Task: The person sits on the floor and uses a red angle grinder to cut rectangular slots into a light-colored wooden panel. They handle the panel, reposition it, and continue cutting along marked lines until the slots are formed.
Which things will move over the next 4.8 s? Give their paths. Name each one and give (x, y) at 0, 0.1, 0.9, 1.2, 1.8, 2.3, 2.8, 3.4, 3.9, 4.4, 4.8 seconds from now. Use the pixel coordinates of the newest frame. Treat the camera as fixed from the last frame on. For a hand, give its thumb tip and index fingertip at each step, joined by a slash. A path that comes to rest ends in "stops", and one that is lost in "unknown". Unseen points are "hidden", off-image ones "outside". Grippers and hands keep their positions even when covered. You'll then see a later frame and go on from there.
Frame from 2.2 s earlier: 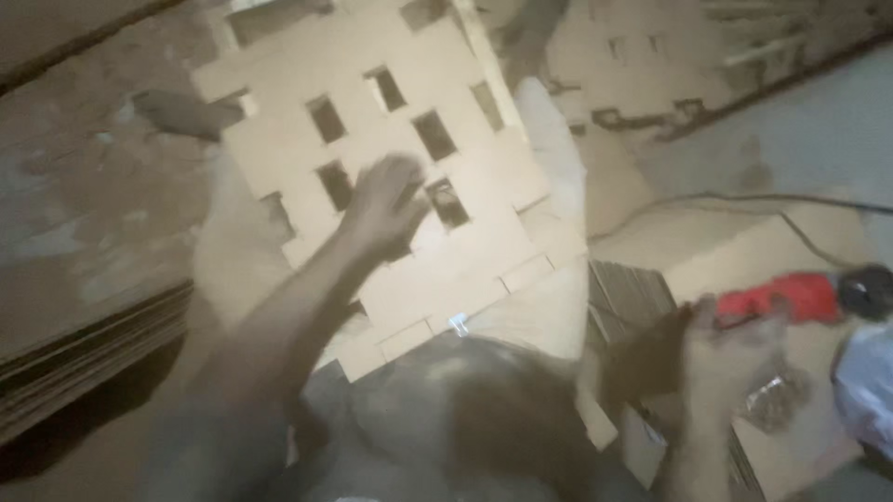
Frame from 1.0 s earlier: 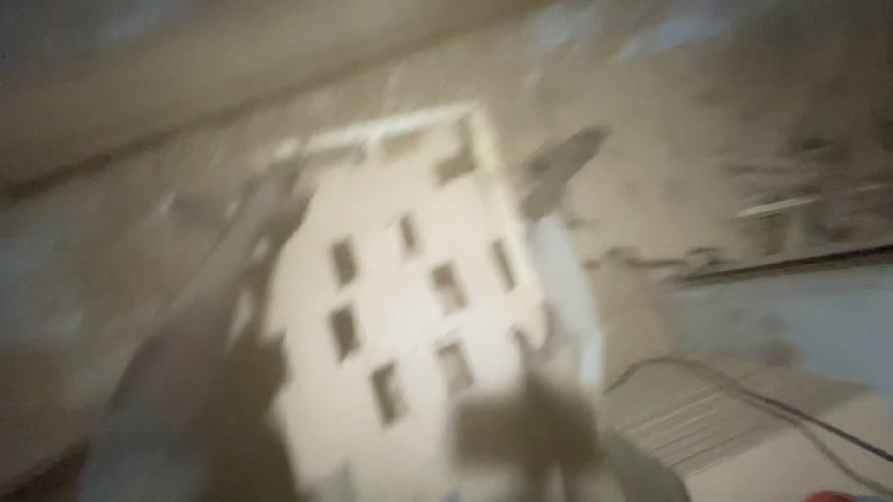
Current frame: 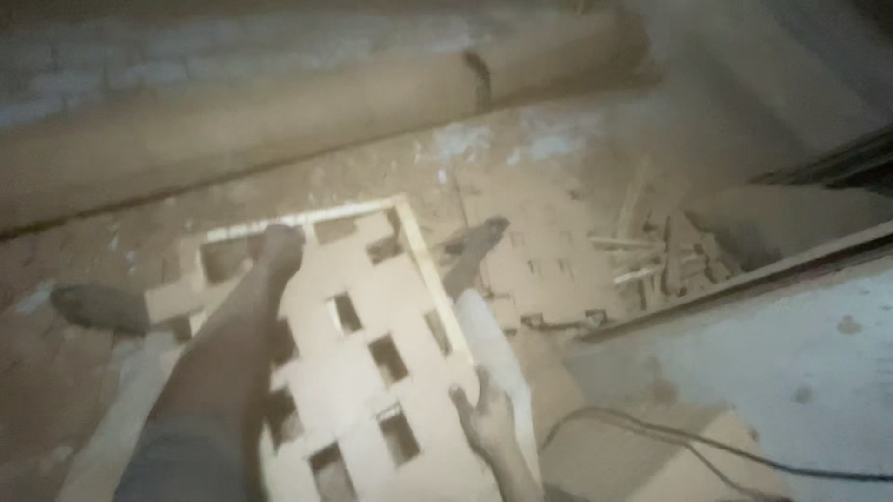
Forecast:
wooden panel with rectangular slots: (342, 376) (338, 372) (338, 365) (342, 356) (343, 355) (338, 359) (340, 360) (332, 374) (450, 309) (459, 284) (453, 288)
left hand: (298, 240)/(298, 239) (293, 236)/(290, 235) (243, 458)/(242, 473) outside outside outside outside outside outside (272, 436)/(283, 421) outside/(234, 501)
right hand: (455, 388)/(478, 367) (456, 387)/(477, 368) outside/(424, 470) outside outside (490, 426)/(491, 412) (460, 416)/(463, 381) (509, 439)/(491, 396) (546, 430)/(535, 385) (554, 436)/(546, 382) (600, 424)/(589, 377)

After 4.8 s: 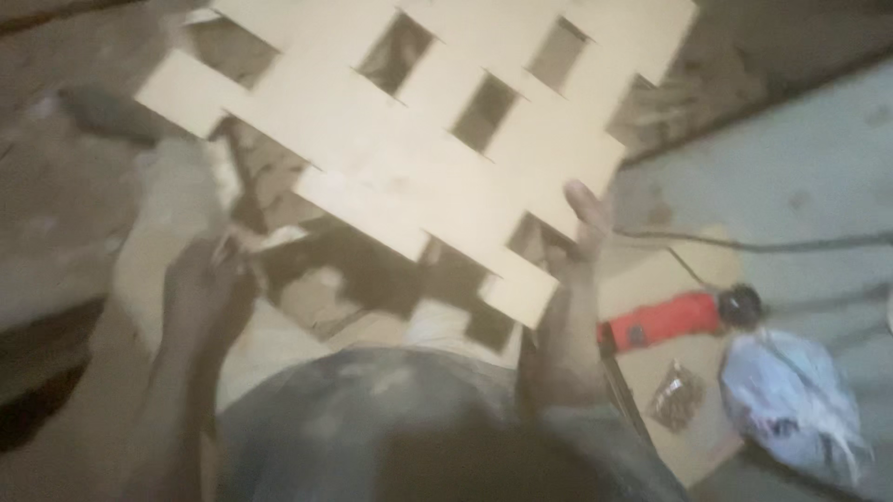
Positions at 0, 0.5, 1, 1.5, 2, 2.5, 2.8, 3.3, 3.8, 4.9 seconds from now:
wooden panel with rectangular slots: (453, 105) (621, 57) (650, 60) (572, 66) (521, 128) (588, 21) (626, 36) (555, 86) stops
left hand: (256, 260)/(250, 247) (361, 330)/(342, 305) (353, 316)/(348, 309) (356, 36)/(382, 48) (402, 128)/(397, 127) (510, 5)/(495, 0) (567, 26)/(568, 26) (437, 155)/(439, 158) outside outside
right hand: (576, 191)/(574, 157) (698, 91)/(700, 82) (729, 70)/(738, 58) (684, 170)/(686, 157) (638, 260)/(637, 249) (648, 267)/(645, 258) (641, 286)/(639, 277) (577, 272)/(571, 262) (463, 257)/(456, 244) (448, 259)/(444, 251)

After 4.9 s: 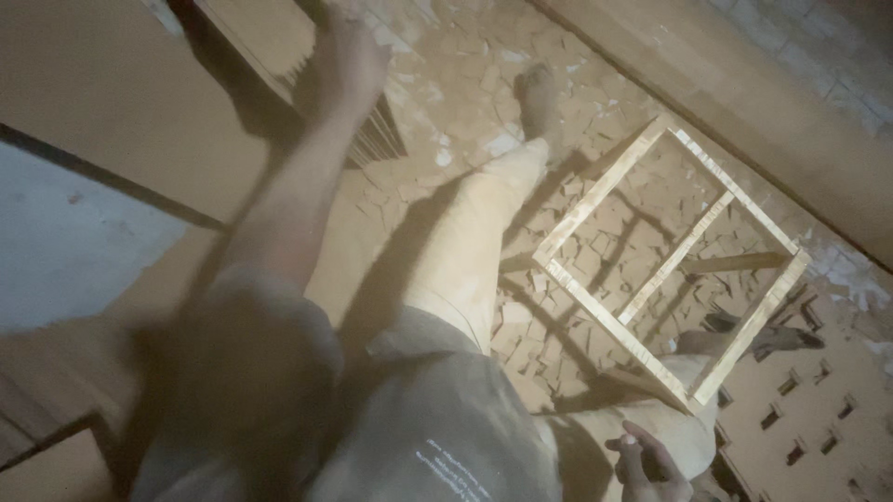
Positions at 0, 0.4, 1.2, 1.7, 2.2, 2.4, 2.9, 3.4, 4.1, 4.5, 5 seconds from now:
stacked wooden panels with edge slits: hidden outside outside (796, 207) (740, 256) (739, 249) (730, 247) (685, 278) (652, 281) (654, 280) (634, 297)
left hand: (386, 47)/(345, 12) outside (487, 112)/(477, 95) (579, 134)/(580, 116) (582, 179)/(589, 157) (581, 176)/(582, 148) (578, 168)/(563, 148) (592, 202)/(589, 182) (497, 276)/(497, 243) (494, 266)/(486, 242) (491, 270)/(485, 244)
right hand: (627, 440)/(628, 430) (646, 462)/(649, 455) (693, 387)/(706, 378) outside/(882, 443) (840, 440)/(846, 431) (831, 424)/(869, 427) (831, 410)/(872, 418) (777, 398)/(810, 407) (668, 460)/(695, 453) (697, 455)/(682, 453) (661, 457)/(690, 466)

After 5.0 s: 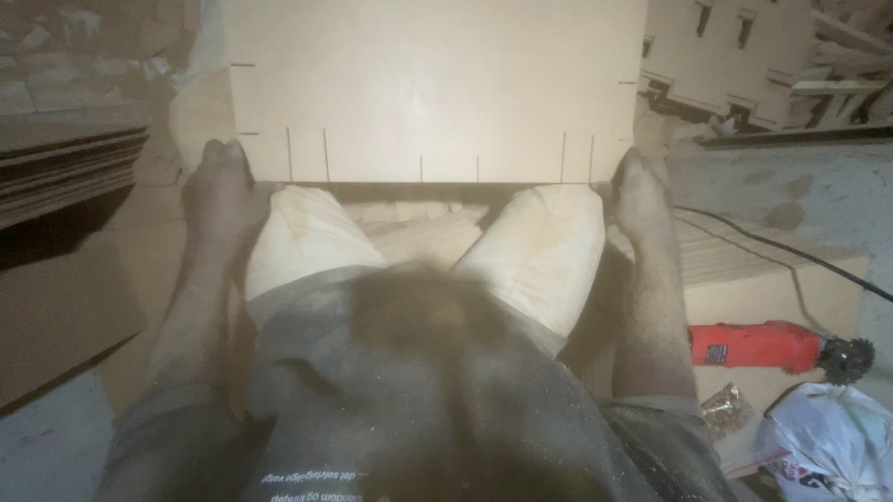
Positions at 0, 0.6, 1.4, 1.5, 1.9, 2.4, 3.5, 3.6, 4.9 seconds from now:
stacked wooden panels with edge slits: (435, 56) (462, 26) (462, 27) (447, 7) (431, 1) outside (455, 0) outside (450, 6)
black binder clip: hidden hidden hidden (496, 161) (679, 38) (668, 47) (658, 41) stops
left hand: (280, 184)/(242, 165) (305, 157)/(277, 138) (470, 194)/(465, 170) (472, 184)/(477, 146) (435, 183)/(421, 87) (441, 190)/(424, 96) (445, 139)/(455, 114) (443, 137)/(454, 117) outside
right hand: (593, 182)/(623, 164) (603, 161)/(621, 139) (483, 176)/(452, 174) (511, 151)/(484, 151) (699, 12)/(683, 29) (686, 23)/(672, 32) (433, 171)/(430, 137) (433, 162)/(432, 138) (433, 144)/(446, 70)

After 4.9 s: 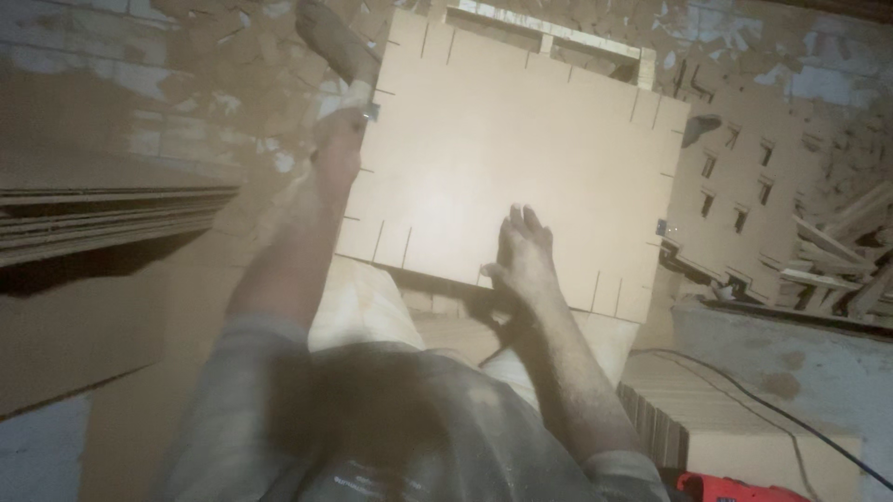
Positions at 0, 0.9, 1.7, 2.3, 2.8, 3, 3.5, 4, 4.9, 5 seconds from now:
red angle grinder: (746, 489) (746, 489) outside outside (655, 383) (683, 330) (664, 272) (703, 204) (701, 184) (699, 186)
left hand: (371, 110)/(369, 108) (367, 258)/(348, 235) (413, 274)/(396, 226) (548, 399)/(550, 369) (584, 455)/(627, 394) (627, 417)/(658, 362) (628, 354)/(650, 306) (544, 318)/(582, 250) (537, 308)/(563, 251) (535, 308)/(562, 251)
right hand: (481, 268)/(503, 217) (639, 320)/(629, 322) (725, 485)/(746, 501) outside (654, 415)/(668, 375) (669, 341)/(683, 314) (646, 277)/(660, 255) (676, 215)/(692, 196) (675, 201)/(686, 193) (673, 201)/(687, 195)

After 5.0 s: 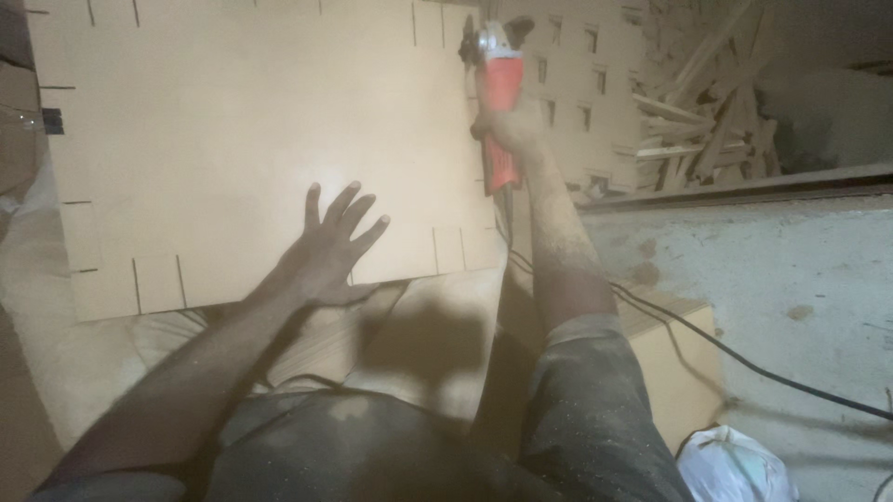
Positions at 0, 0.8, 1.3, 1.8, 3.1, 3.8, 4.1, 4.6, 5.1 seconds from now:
stacked wooden panels with edge slits: (272, 139) (266, 145) (260, 142) (263, 145) (285, 122) (275, 206) (283, 194) (271, 200) (266, 203)
red angle grinder: (501, 100) (522, 199) (511, 211) (510, 210) (516, 284) (313, 286) (195, 215) (157, 206) (147, 206)
left hand: (370, 291)/(380, 219) (378, 275)/(383, 203) (374, 275)/(378, 201) (375, 276)/(378, 202) (105, 275)/(98, 269) (240, 375)/(242, 341) (281, 358)/(286, 368) (278, 362)/(283, 372) (271, 365)/(278, 370)
right hand: (473, 127)/(487, 115) (497, 225)/(510, 188) (492, 243)/(501, 204) (488, 240)/(501, 199) (494, 308)/(502, 283) (305, 313)/(310, 267) (186, 259)/(188, 222) (139, 248)/(138, 214) (87, 217)/(136, 219)

